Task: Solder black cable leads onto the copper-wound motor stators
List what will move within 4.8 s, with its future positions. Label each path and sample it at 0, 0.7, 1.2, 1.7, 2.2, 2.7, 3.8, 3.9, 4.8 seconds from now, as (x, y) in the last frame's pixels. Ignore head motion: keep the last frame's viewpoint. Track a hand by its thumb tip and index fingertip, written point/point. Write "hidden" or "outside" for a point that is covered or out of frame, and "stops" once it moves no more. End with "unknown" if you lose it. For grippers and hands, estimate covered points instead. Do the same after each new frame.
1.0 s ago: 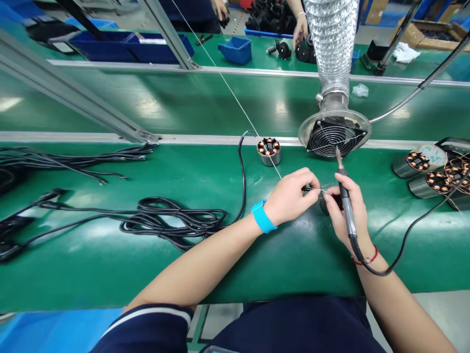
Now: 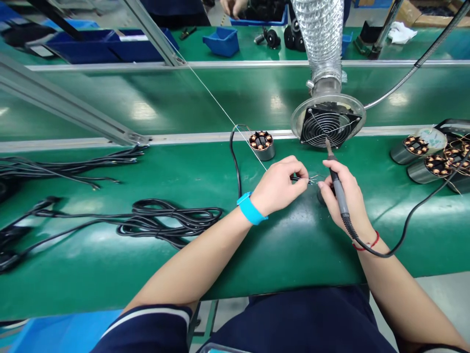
soldering iron: (338, 186) (367, 237) (365, 237) (364, 236) (358, 216) (344, 196) (346, 195) (345, 194) (347, 189)
coiled black power cable: (169, 221) (174, 219) (177, 218) stops
thin solder wire: (226, 114) (225, 112) (229, 117) (230, 118) (229, 118) (232, 122) (240, 117) (241, 112) (231, 128)
left hand: (301, 180)/(305, 186) (302, 183)/(305, 189) (303, 182)/(305, 189) (302, 182)/(305, 188) (303, 182)/(306, 188) (305, 182)/(308, 189) (315, 182)/(317, 188) (316, 183)/(319, 190) (310, 185)/(314, 189)
right hand: (320, 184)/(321, 164) (343, 222)/(347, 216) (342, 223)/(344, 216) (341, 222)/(343, 216) (337, 211)/(344, 191) (324, 188)/(324, 166) (324, 188)/(328, 168) (324, 189)/(330, 168) (329, 183)/(334, 162)

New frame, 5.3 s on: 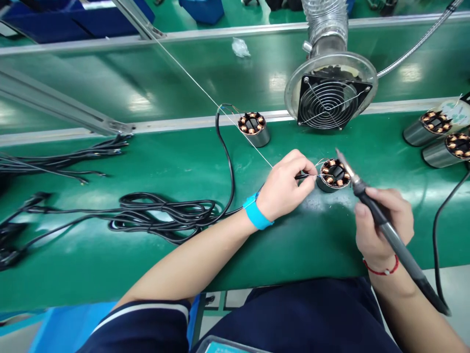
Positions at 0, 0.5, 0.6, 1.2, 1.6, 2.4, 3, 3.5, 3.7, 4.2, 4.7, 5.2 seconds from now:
soldering iron: (380, 218) (382, 233) (381, 232) (382, 232) (382, 234) (384, 192) (353, 179) (354, 183) (359, 173) (350, 180) (346, 181) (350, 183)
copper-wound motor stator: (333, 176) (333, 176) (333, 176) (333, 176) (333, 176) (333, 175) (331, 175) (331, 175) (331, 175) (328, 184) stops
thin solder wire: (217, 105) (217, 107) (218, 107) (219, 110) (218, 111) (212, 108) (205, 100) (221, 92) (207, 98) stops
left hand: (308, 176)/(312, 181) (307, 177)/(311, 182) (307, 177)/(312, 182) (307, 175)/(311, 181) (308, 175)/(312, 181) (309, 175)/(313, 181) (309, 173)/(315, 179) (315, 174)/(320, 166) (309, 172)/(309, 174) (321, 170)/(313, 174) (323, 178)/(313, 183) (328, 184)/(323, 196)
right hand: (355, 206)/(364, 189) (356, 217)/(358, 210) (356, 217)/(357, 210) (356, 216)/(360, 208) (355, 218)/(358, 210) (350, 181)/(354, 150) (333, 177)/(336, 153) (335, 176)/(336, 151) (341, 172)/(345, 145) (334, 174)/(334, 151) (325, 184)/(326, 155) (331, 176)/(329, 158)

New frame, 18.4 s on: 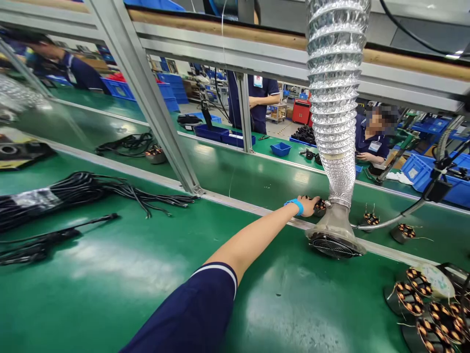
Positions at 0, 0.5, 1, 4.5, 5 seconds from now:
taped bundle of black cables: (37, 200) (37, 200) (37, 200) outside (306, 299)
pair of copper-wound stators: (319, 207) (312, 206) (283, 241) hidden hidden
left hand: (315, 212)/(315, 203) (316, 209)/(311, 204) (289, 250)/(288, 246) (196, 194)/(174, 202) (229, 227)/(232, 227)

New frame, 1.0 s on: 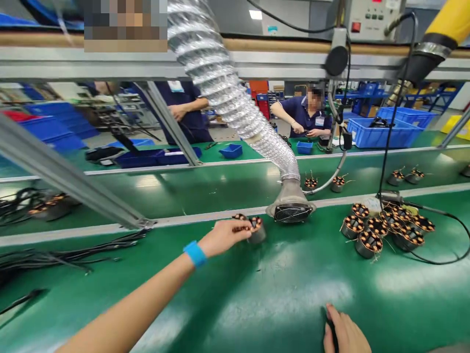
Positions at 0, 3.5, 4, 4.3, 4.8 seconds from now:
taped bundle of black cables: (22, 265) (296, 273) (295, 251) (296, 245) (296, 303)
left hand: (255, 233)/(257, 231) (115, 217)/(87, 233) (191, 240)/(194, 238) (198, 238)/(196, 242) (188, 256)/(175, 270)
right hand: (328, 327)/(323, 306) (365, 328)/(357, 315) (287, 268)/(289, 247) (292, 237)/(294, 238) (290, 348)/(282, 320)

